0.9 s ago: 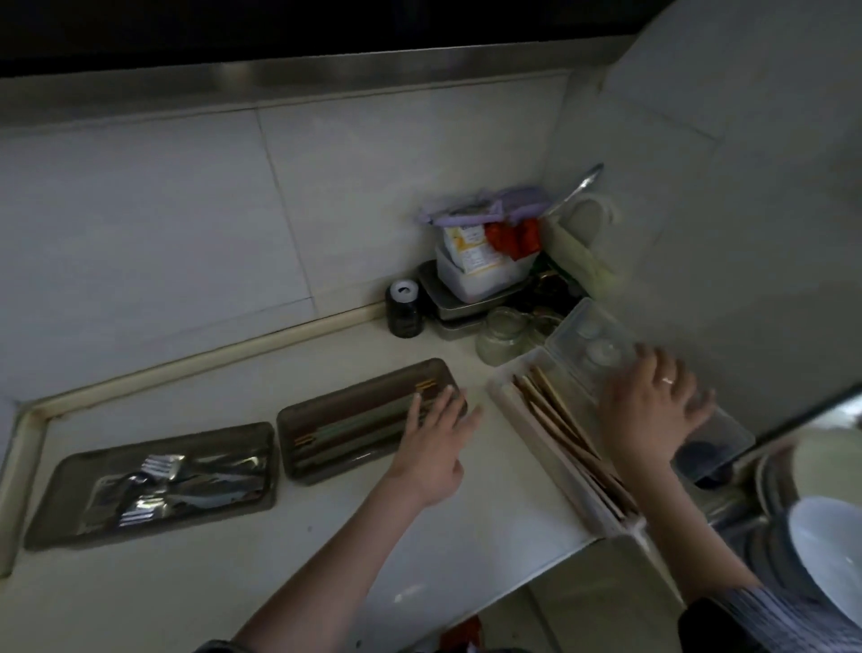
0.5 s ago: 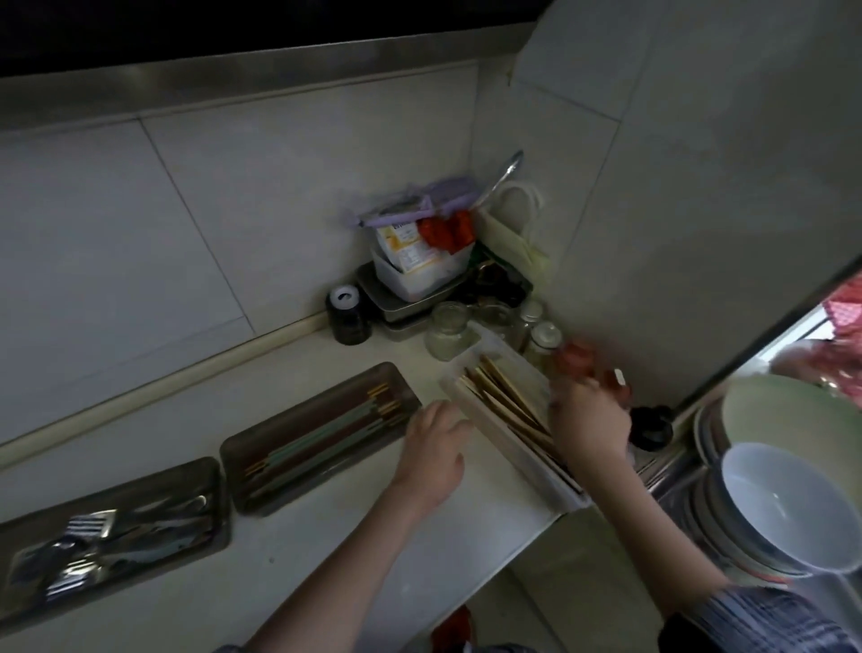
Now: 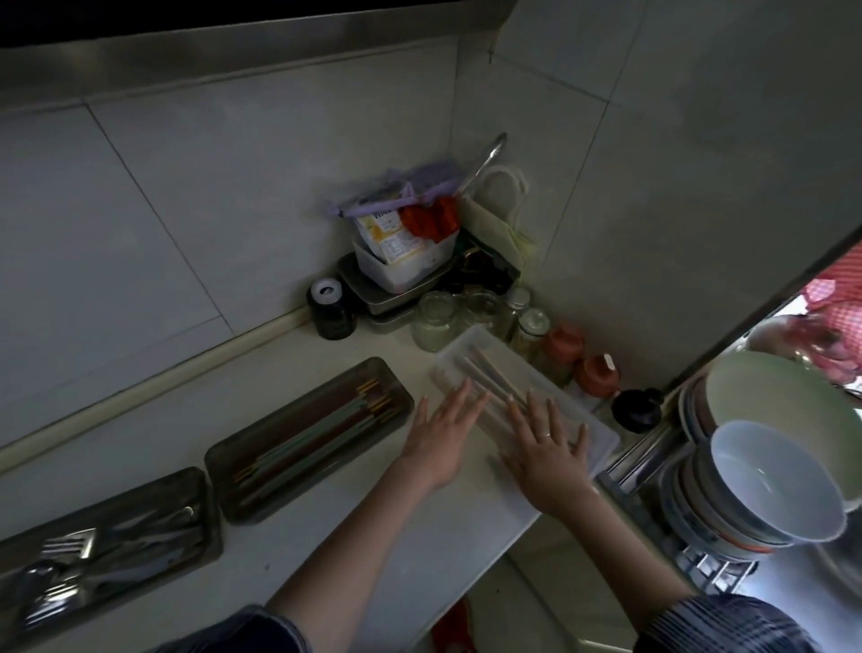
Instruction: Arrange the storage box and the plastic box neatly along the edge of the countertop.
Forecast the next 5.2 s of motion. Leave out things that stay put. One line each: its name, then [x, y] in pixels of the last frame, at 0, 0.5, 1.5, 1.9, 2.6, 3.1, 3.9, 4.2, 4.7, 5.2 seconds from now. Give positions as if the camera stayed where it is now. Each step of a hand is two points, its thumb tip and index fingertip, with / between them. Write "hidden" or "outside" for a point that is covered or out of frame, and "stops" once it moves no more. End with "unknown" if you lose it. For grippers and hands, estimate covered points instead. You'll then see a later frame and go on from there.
translucent white plastic chopstick box: [525, 408] [518, 385] [518, 385] [518, 385] [518, 385] [518, 385] [528, 406] [437, 426] [260, 487] [106, 467]
dark storage box with forks and spoons: [84, 568] [84, 568] [13, 540] outside outside outside outside stops
dark storage box with chopsticks: [310, 439] [310, 439] [284, 415] [249, 397] [212, 369] [199, 373] stops
left hand: [444, 442]/[485, 383] [396, 441]/[402, 386] [108, 533]/[60, 482] [70, 504]/[30, 450] [62, 488]/[15, 434] [44, 498]/[22, 436] [430, 411]/[436, 388] [398, 459]/[414, 379] [253, 532]/[179, 463] [80, 526]/outside
right hand: [498, 445]/[513, 395] [419, 430]/[416, 390] [278, 455]/[200, 438] [254, 433]/[169, 417] [211, 407]/[132, 384] [189, 418]/[156, 358] [507, 440]/[526, 371] [444, 453]/[429, 380] [265, 530]/[201, 479] [75, 516]/outside

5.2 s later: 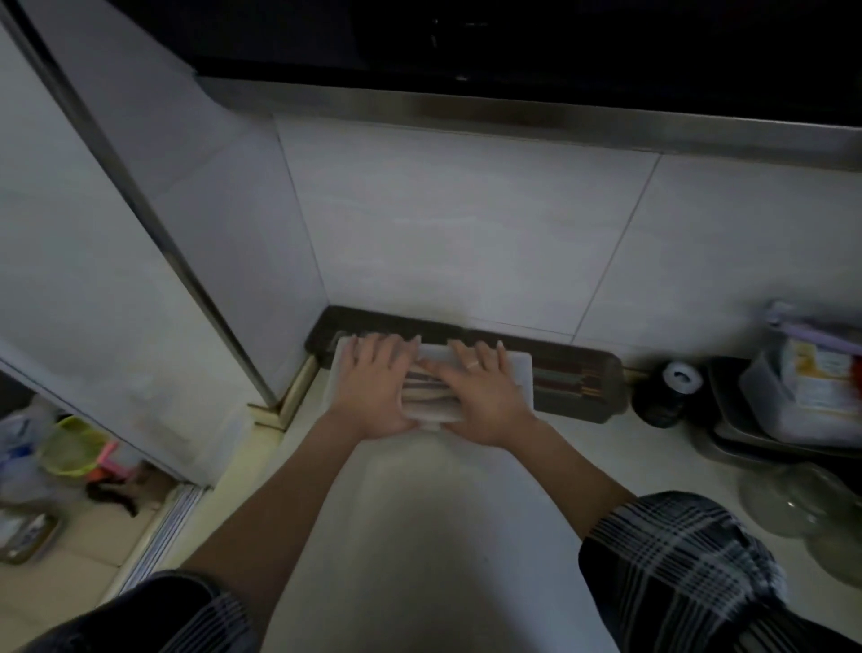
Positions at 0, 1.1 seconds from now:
translucent white plastic chopstick box: [430, 382] [393, 328]
left hand: [429, 423]/[413, 340] [359, 331]/[369, 285]
right hand: [433, 416]/[421, 354] [445, 353]/[405, 303]

